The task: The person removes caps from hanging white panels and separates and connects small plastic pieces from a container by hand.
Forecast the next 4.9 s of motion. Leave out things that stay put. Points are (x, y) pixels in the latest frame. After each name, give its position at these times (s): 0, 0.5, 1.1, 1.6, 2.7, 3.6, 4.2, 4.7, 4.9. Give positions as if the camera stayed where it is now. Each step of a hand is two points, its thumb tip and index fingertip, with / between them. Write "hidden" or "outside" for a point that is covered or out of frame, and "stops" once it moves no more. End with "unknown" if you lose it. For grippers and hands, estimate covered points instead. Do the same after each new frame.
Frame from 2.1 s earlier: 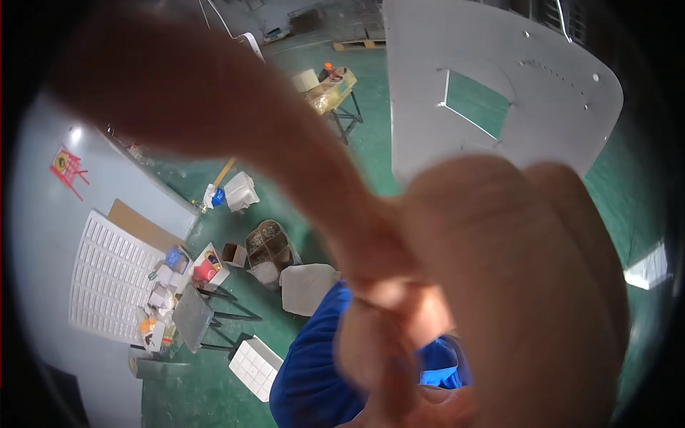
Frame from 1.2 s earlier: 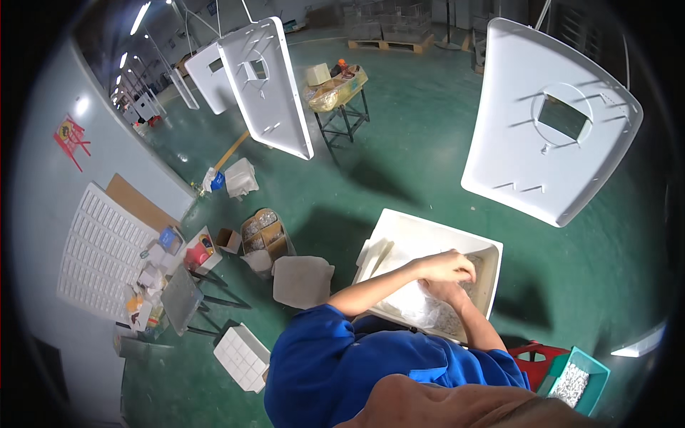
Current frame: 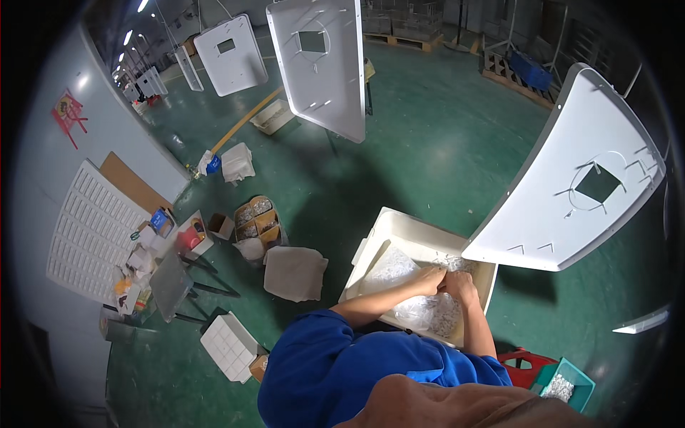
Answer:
left hand: (438, 287)/(440, 276) (436, 276)/(440, 267) (432, 275)/(435, 270) (431, 277)/(434, 273) (435, 259)/(441, 256) (426, 239)/(439, 249) (431, 240)/(443, 252) (436, 250)/(448, 255) (432, 249)/(444, 252)
right hand: (441, 290)/(448, 285) (443, 272)/(448, 273) (437, 279)/(443, 280) (436, 281)/(442, 283) (442, 264)/(445, 261) (451, 304)/(452, 290) (450, 298)/(446, 285) (453, 272)/(461, 253) (447, 282)/(453, 256)

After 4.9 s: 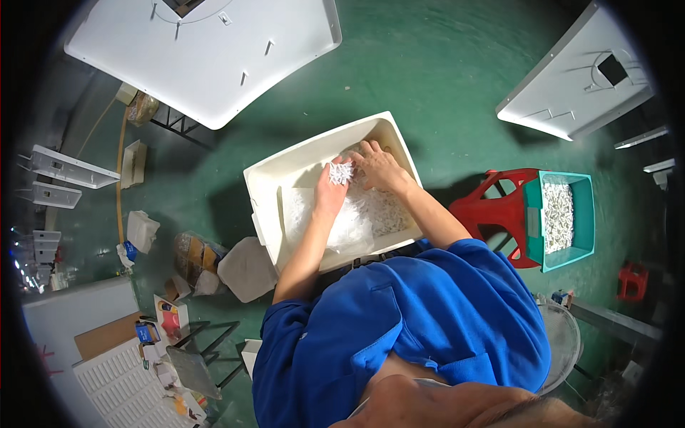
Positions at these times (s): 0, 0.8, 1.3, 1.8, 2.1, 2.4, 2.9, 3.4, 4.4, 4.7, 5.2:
handful of small white plastic pieces: (341, 172) (343, 172) (344, 173) (339, 178) (339, 176) (340, 177) (351, 186) (350, 182) (340, 157) (344, 166) (348, 161)
left hand: (326, 164)/(340, 157) (325, 164)/(344, 158) (326, 163)/(345, 158) (325, 164)/(340, 158) (326, 163)/(341, 156) (327, 164)/(338, 161) (339, 166)/(351, 165) (342, 163)/(350, 166) (321, 146)/(331, 148) (328, 153)/(335, 159) (334, 152)/(341, 155)
right hand: (368, 183)/(354, 154) (368, 175)/(371, 161) (381, 198)/(376, 190) (348, 171)/(344, 167) (359, 154)/(358, 148) (361, 151)/(359, 146) (348, 173)/(351, 165) (353, 163)/(353, 158) (355, 186)/(355, 173) (355, 175)/(359, 169) (361, 173)/(359, 153)

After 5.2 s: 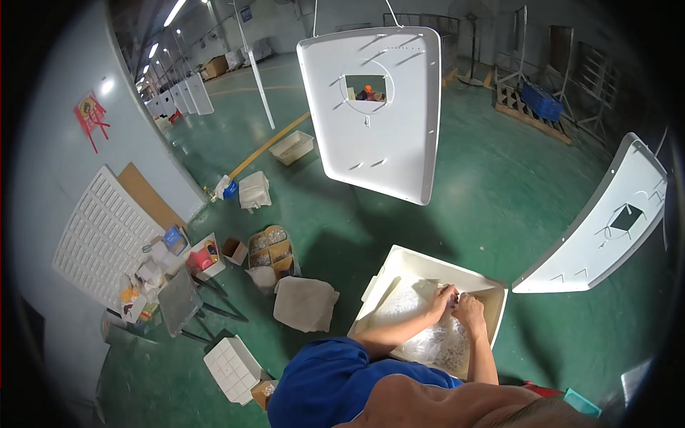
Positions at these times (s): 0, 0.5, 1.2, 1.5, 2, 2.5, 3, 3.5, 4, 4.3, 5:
left hand: (451, 287)/(453, 292) (457, 300)/(461, 294) (454, 312)/(454, 303) (453, 305)/(456, 302) (457, 303)/(459, 298) (457, 300)/(459, 296) (454, 302)/(456, 298) (459, 305)/(457, 301) stops
right hand: (454, 314)/(464, 300) (457, 308)/(468, 298) (450, 324)/(458, 312) (462, 312)/(463, 310) (463, 303)/(466, 302) stops

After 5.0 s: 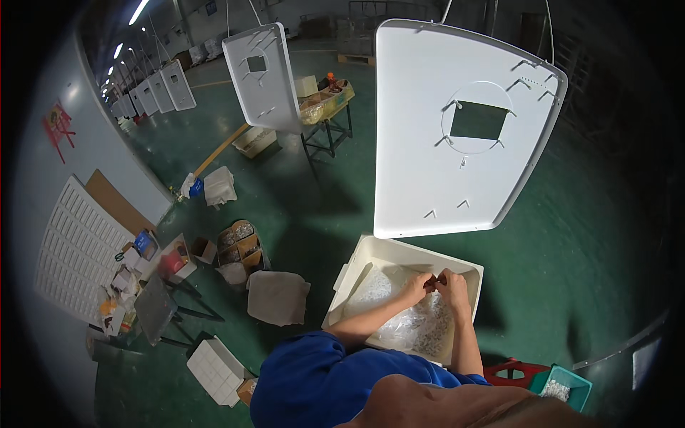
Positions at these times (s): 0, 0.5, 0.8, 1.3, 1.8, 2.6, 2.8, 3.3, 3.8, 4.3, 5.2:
left hand: (434, 286)/(433, 282) (435, 283)/(432, 276) (433, 285)/(431, 280) (430, 276)/(431, 274) (426, 275)/(428, 273) (427, 277)/(427, 273) (425, 280)/(427, 276) (426, 281)/(430, 279) (415, 287)/(418, 285) (422, 278)/(424, 275) (423, 277)/(424, 274)
right hand: (439, 284)/(442, 279) (439, 285)/(440, 278) (437, 285)/(437, 281) (440, 275)/(439, 276) (443, 274)/(444, 271) (446, 268)/(442, 264) (441, 270)/(439, 268) (436, 279)/(437, 278) (440, 284)/(440, 281) (433, 281)/(434, 281) (432, 279)/(432, 279)

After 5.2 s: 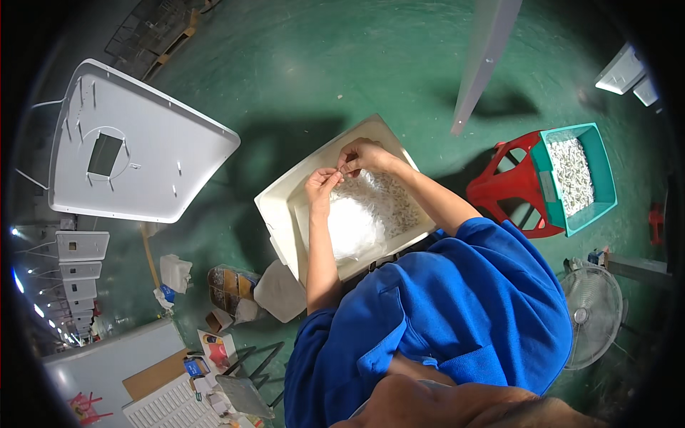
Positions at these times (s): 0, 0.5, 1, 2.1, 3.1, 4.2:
left hand: (338, 174)/(336, 171) (352, 179)/(352, 180) (352, 181)/(356, 183) (345, 177)/(347, 174) (335, 178)/(330, 173) (342, 179)/(339, 174)
right hand: (343, 169)/(344, 169) (348, 175)/(348, 172) (345, 178)/(348, 178) (335, 155)/(348, 169) (353, 163)/(358, 158) (348, 174)/(353, 174)

